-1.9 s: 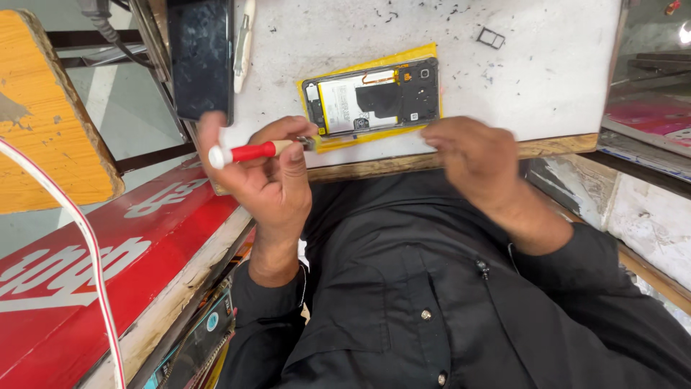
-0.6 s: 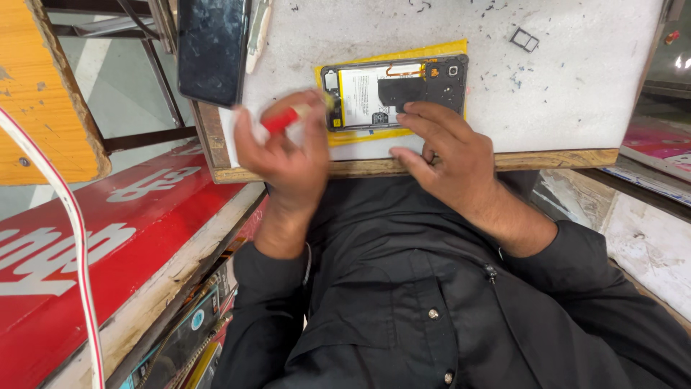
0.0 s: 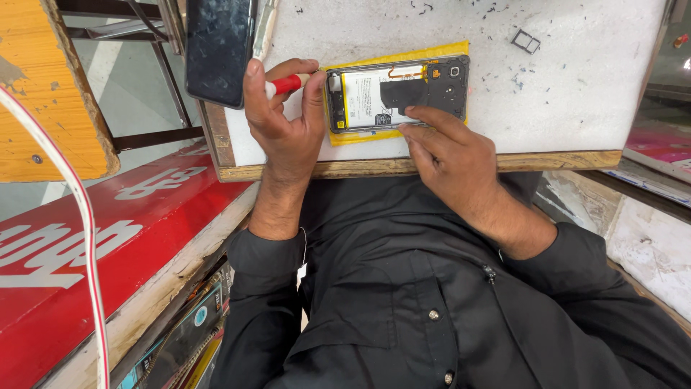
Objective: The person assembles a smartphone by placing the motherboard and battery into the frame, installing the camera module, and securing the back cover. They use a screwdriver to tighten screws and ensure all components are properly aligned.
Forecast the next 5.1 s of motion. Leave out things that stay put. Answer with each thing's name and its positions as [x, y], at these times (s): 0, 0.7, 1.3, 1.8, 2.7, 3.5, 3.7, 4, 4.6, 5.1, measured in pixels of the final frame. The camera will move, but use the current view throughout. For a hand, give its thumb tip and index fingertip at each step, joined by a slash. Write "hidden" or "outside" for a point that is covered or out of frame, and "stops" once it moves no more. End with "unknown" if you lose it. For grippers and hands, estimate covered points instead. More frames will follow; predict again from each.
red and white precision screwdriver: [292, 83] [313, 104] [366, 122] [394, 154] [291, 83] [319, 74] [313, 70] [317, 70] [321, 69] [309, 68]
left hand: [320, 76]/[262, 64] [349, 101]/[266, 69] [407, 129]/[337, 87] [431, 160]/[382, 141] [326, 70]/[257, 50] [329, 89]/[323, 56] [319, 81]/[315, 45] [332, 80]/[326, 37] [321, 77]/[328, 37] [325, 78]/[320, 36]
right hand: [411, 139]/[404, 127] [430, 143]/[433, 125] [414, 140]/[422, 132] [414, 142]/[423, 130] [419, 135]/[416, 128] [534, 102]/[534, 94] [539, 101]/[544, 90] [517, 101]/[522, 93] [494, 113]/[510, 121] [435, 142]/[443, 135]

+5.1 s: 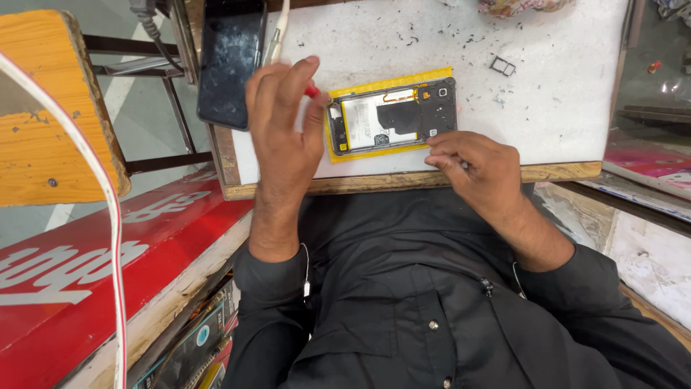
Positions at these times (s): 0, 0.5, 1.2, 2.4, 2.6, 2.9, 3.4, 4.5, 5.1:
red and white precision screwdriver: [312, 92] [316, 97] [316, 97] [415, 157] [421, 160] [422, 159] [299, 116] [328, 103] [326, 91]
left hand: [326, 101]/[321, 65] [327, 97]/[319, 71] [325, 98]/[320, 68] [427, 164]/[412, 141] [430, 166]/[416, 145] [427, 157]/[406, 139] [322, 101]/[278, 95] [341, 107]/[327, 85] [333, 99]/[331, 60]
right hand: [429, 157]/[437, 151] [429, 159]/[438, 153] [432, 155]/[438, 147] [436, 158]/[440, 151] [436, 157]/[441, 151] [433, 159]/[445, 137] [478, 149]/[466, 155] [521, 142]/[514, 140] [512, 111]/[523, 106]

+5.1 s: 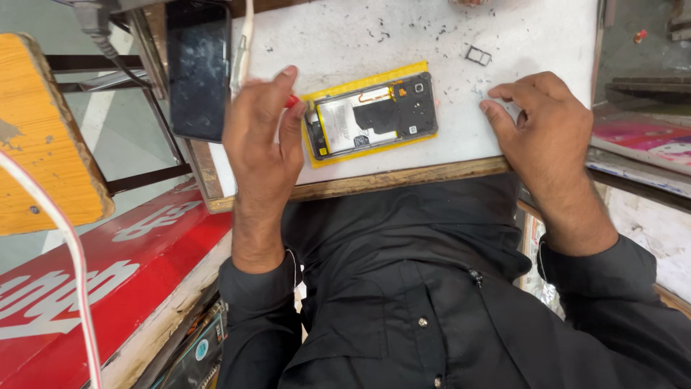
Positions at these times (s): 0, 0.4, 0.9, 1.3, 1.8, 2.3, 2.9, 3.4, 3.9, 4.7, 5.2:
red and white precision screwdriver: [293, 102] [305, 104] [296, 105] [303, 104] [300, 106] [293, 104] [352, 175] [362, 171] [369, 171] [281, 160] [273, 148]
left hand: [303, 109]/[293, 70] [308, 109]/[307, 74] [306, 115]/[301, 83] [310, 110]/[304, 75] [306, 112]/[302, 78] [306, 107]/[292, 70] [370, 171]/[328, 156] [380, 169]/[352, 156] [382, 171]/[357, 157] [309, 151]/[271, 143] [294, 139]/[248, 132]
right hand: [488, 104]/[499, 98] [486, 104]/[495, 103] [481, 109]/[489, 98] [485, 104]/[493, 97] [520, 116]/[516, 131] [401, 166]/[395, 164] [389, 157]/[391, 154] [386, 154]/[389, 149] [375, 150]/[379, 141] [385, 172]/[393, 158] [386, 164]/[390, 160]

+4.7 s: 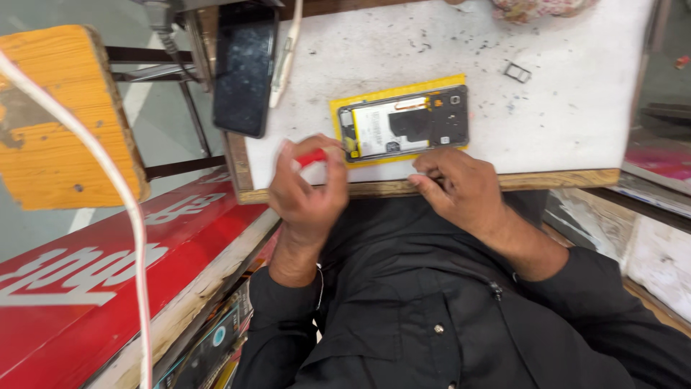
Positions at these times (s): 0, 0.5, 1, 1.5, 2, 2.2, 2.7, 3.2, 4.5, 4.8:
red and white precision screwdriver: [314, 157] [307, 145] [338, 138] [337, 129] [339, 130] [321, 132] [298, 136] [279, 139] [387, 176] [390, 176]
left hand: [341, 150]/[309, 139] [327, 137]/[286, 126] [337, 142]/[325, 127] [341, 135]/[342, 109] [336, 139]/[341, 114] [333, 140]/[328, 114] [344, 140]/[343, 113] [299, 143]/[275, 101] [411, 178]/[375, 154] [413, 178]/[381, 155]
right hand: [411, 178]/[420, 164] [413, 170]/[418, 166] [414, 173]/[418, 169] [572, 124]/[580, 112] [546, 112]/[555, 106] [552, 116]/[559, 116] [486, 139]/[488, 140] [486, 133]/[492, 134] [418, 172]/[426, 164] [417, 172]/[425, 164]

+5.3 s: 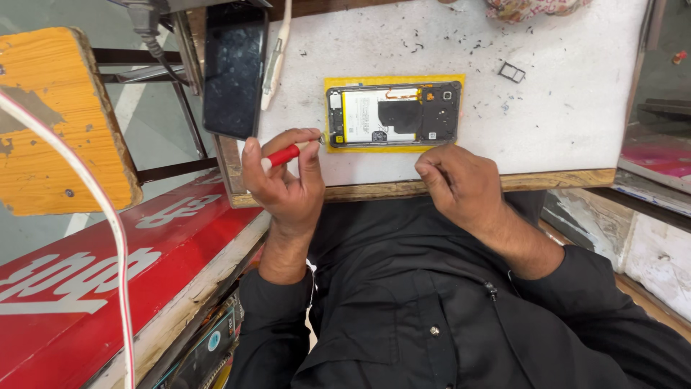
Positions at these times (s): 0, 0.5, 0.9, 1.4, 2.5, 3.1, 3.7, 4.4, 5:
red and white precision screwdriver: [288, 153] [295, 143] [297, 140] [300, 139] [329, 127] [321, 126] [327, 117] [319, 118] [373, 170]
left hand: [320, 140]/[273, 132] [319, 133]/[272, 126] [322, 132]/[278, 125] [326, 129]/[281, 118] [331, 132]/[328, 111] [330, 129]/[327, 102] [328, 126]/[324, 99] [330, 128]/[314, 97] [394, 171]/[361, 145]
right hand: [417, 165]/[426, 163] [418, 168]/[429, 169] [418, 167]/[429, 170] [420, 167]/[430, 171] [436, 162]/[439, 163] [485, 120]/[493, 109] [433, 164]/[440, 163] [402, 172]/[416, 161] [395, 164]/[406, 152]

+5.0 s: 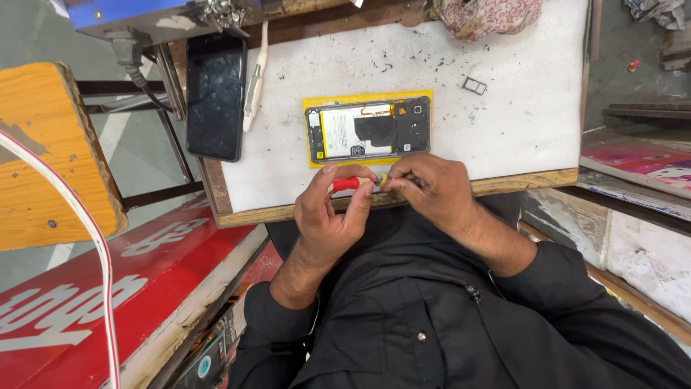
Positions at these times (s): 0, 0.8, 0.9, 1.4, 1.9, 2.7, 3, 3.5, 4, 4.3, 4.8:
red and white precision screwdriver: [350, 184] [272, 176] [263, 177] [280, 169] [277, 162] [338, 171] [341, 184] [345, 182] [346, 183] [346, 186] [342, 192]
left hand: [371, 184]/[334, 161] [299, 163]/[244, 166] [292, 160]/[236, 165] [306, 158]/[255, 159] [302, 152]/[252, 147] [363, 174]/[310, 144] [370, 184]/[314, 164] [373, 181]/[320, 165] [375, 182]/[325, 169] [376, 185]/[325, 171] [369, 183]/[349, 177]
right hand: [371, 177]/[381, 165] [387, 174]/[393, 167] [387, 173]/[392, 172] [386, 177]/[396, 180] [383, 175]/[394, 178] [385, 178]/[386, 167] [388, 177]/[388, 170] [391, 177]/[391, 170] [387, 175]/[387, 168] [392, 178]/[391, 171] [395, 177]/[396, 173]

